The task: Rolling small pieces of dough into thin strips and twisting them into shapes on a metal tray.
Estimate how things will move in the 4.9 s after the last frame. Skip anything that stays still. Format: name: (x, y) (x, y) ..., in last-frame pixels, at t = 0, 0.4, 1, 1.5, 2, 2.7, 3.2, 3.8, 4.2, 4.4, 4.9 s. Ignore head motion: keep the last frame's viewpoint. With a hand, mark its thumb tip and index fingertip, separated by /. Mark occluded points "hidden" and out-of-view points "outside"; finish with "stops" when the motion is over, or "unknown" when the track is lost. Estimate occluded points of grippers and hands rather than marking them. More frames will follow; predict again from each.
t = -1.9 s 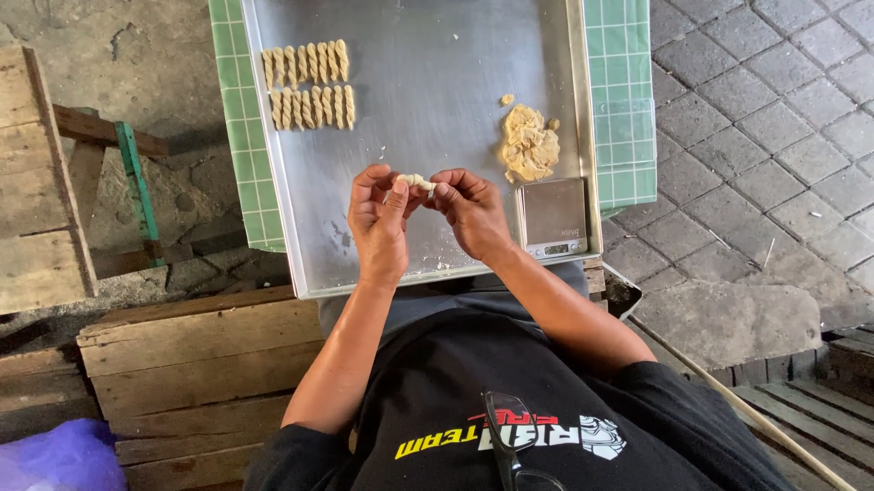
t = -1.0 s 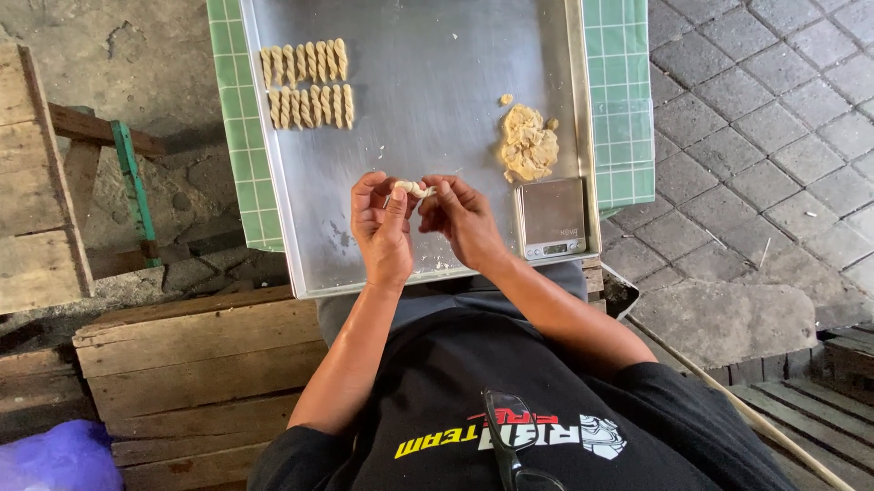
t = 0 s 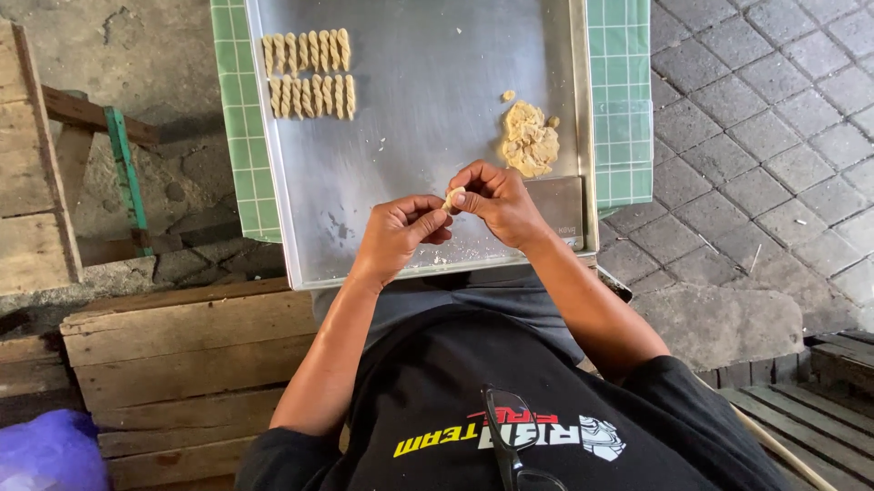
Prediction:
twisted dough strip: (452, 199) (441, 191) (414, 160) (389, 129) (389, 133) (364, 99) stops
left hand: (447, 212)/(446, 207) (429, 202)/(434, 199) (411, 178)/(413, 183) (381, 162)/(369, 159) (395, 149)/(386, 156) (371, 126)/(363, 128) (369, 116)/(361, 127) (388, 171)/(381, 175) (393, 189)/(388, 192) (395, 191)/(389, 192) (397, 198)/(394, 198)
right hand: (452, 198)/(453, 186) (447, 188)/(442, 174) (418, 151)/(412, 138) (418, 116)/(415, 102) (390, 128)/(390, 124) (377, 89)/(366, 79) (366, 86)/(359, 79) (401, 154)/(395, 152) (487, 165)/(480, 160) (535, 128)/(550, 136) (525, 149)/(536, 146)

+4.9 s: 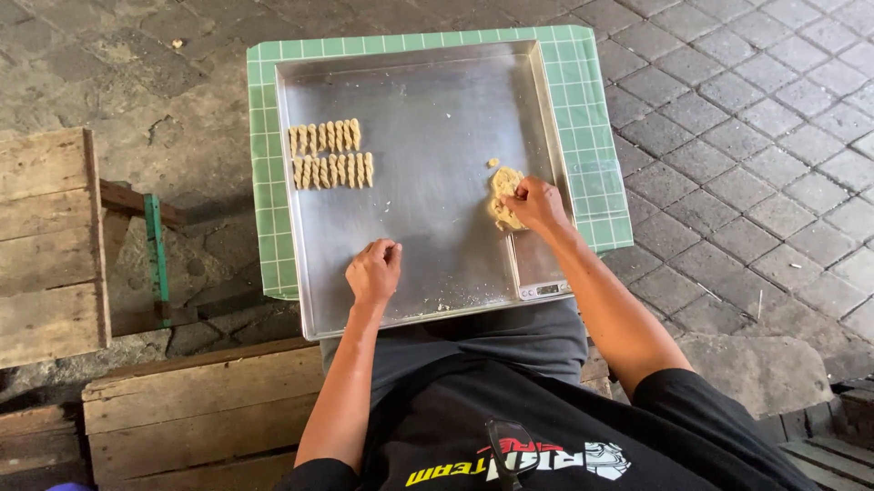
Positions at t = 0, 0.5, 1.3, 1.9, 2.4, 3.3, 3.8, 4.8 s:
left hand: (396, 249)/(393, 249) (395, 245)/(391, 246) (449, 228)/(446, 223) (512, 224)/(512, 194) (509, 215)/(508, 194) (509, 226)/(507, 201) (511, 222)/(507, 198) (512, 216)/(509, 199)

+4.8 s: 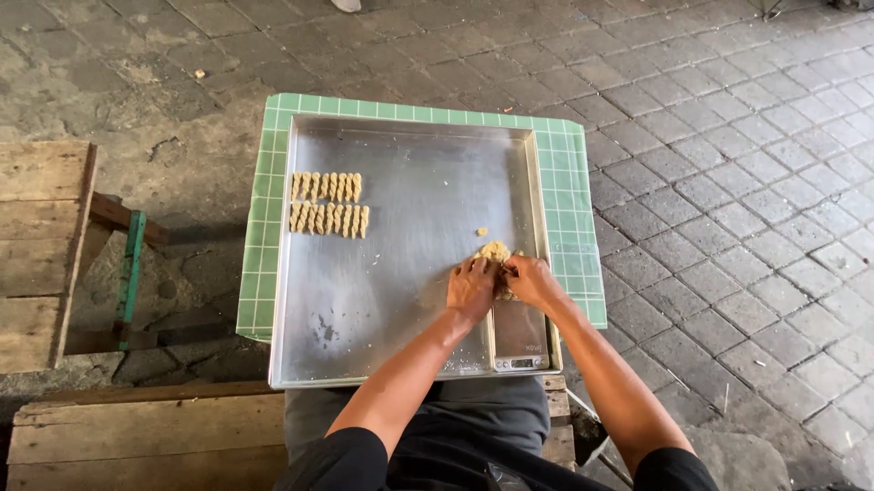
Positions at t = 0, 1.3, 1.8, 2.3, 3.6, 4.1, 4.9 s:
left hand: (496, 285)/(494, 268) (429, 321)/(432, 321) (431, 321)/(426, 344) (423, 320)/(422, 324) (430, 326)/(431, 321) (425, 323)/(427, 326) (423, 331)/(414, 320)
right hand: (503, 279)/(502, 277) (432, 321)/(428, 312) (423, 336)/(423, 324) (430, 335)/(427, 328) (428, 335)/(433, 327) (424, 332)/(426, 323) (421, 342)/(423, 330)

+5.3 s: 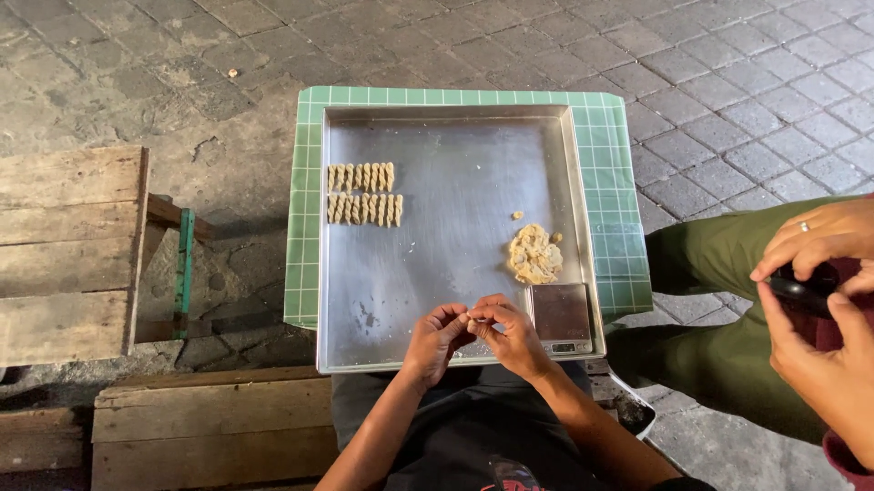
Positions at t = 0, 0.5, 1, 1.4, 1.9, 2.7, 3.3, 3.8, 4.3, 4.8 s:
small dough piece: (466, 318) (471, 319) (467, 298) (472, 289) (524, 258) (474, 283) (462, 329) (462, 302) (464, 313) (463, 312)
left hand: (469, 313)/(465, 310) (470, 314)/(473, 317) (463, 298)/(465, 299) (468, 288)/(471, 290) (524, 255)/(524, 259) (472, 285)/(476, 284) (461, 318)/(466, 325) (464, 301)/(472, 304) (469, 310)/(471, 316) (460, 302)/(466, 315)
right hand: (467, 325)/(467, 318) (470, 325)/(467, 317) (530, 252)/(532, 242) (530, 260)/(538, 252) (536, 246)/(539, 256) (473, 289)/(477, 278) (459, 330)/(463, 310) (471, 307)/(471, 309) (465, 316)/(470, 313) (460, 322)/(466, 309)

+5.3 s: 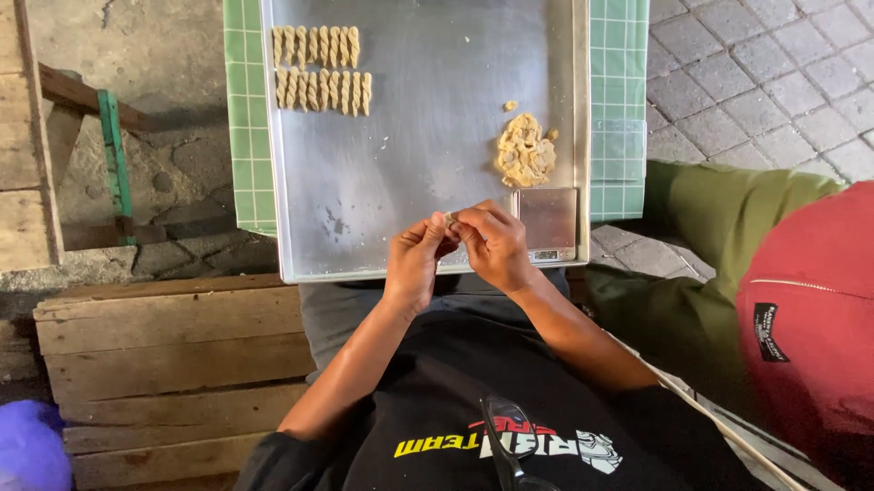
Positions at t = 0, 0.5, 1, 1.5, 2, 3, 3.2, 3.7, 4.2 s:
small dough piece: (451, 221) (459, 224) (450, 219) (462, 225) (553, 211) (459, 227) (455, 242) (444, 226) (446, 225)
left hand: (441, 213)/(456, 230) (460, 224)/(465, 220) (454, 219)/(446, 223) (463, 228)/(469, 222) (428, 215)/(425, 202) (464, 230)/(472, 225) (454, 243)/(463, 242) (436, 217)/(459, 211) (447, 226)/(448, 200)
right hand: (453, 221)/(456, 221) (455, 228)/(462, 223) (452, 224)/(450, 223) (463, 227)/(459, 220) (564, 217)/(575, 202) (463, 236)/(460, 230) (455, 247)/(459, 235) (442, 238)/(446, 222) (484, 191)/(481, 153)

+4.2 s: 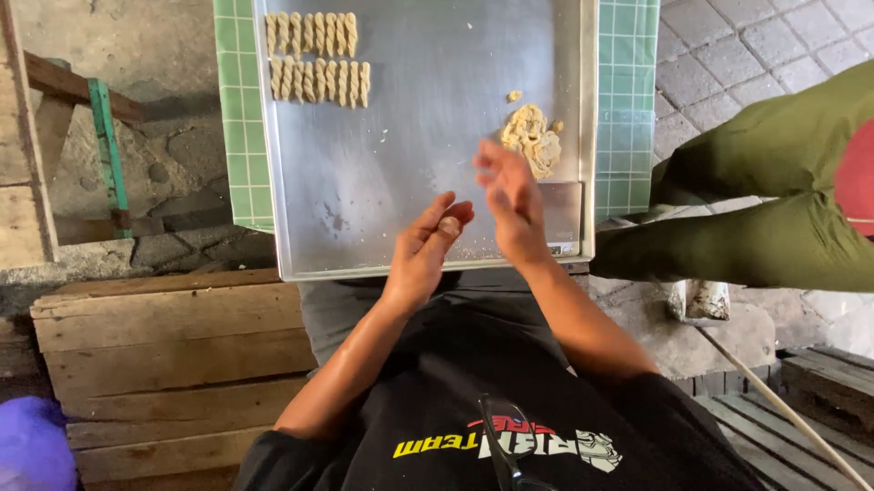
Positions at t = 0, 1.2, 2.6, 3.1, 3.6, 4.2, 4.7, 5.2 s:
small dough piece: (449, 222) hidden hidden hidden hidden hidden (439, 246) (430, 203)
left hand: (450, 223)/(452, 196) (463, 244)/(450, 159) (435, 224)/(434, 144) (414, 180)/(424, 119) (446, 177)/(437, 126) (429, 190)/(428, 157) (406, 182)/(412, 148) (372, 176)/(451, 136)
right hand: (490, 188)/(486, 148) (506, 238)/(488, 156) (493, 187)/(498, 109) (468, 272)/(460, 165) (489, 162)/(430, 144) (486, 208)/(493, 125) (454, 274)/(461, 158) (441, 214)/(446, 174)

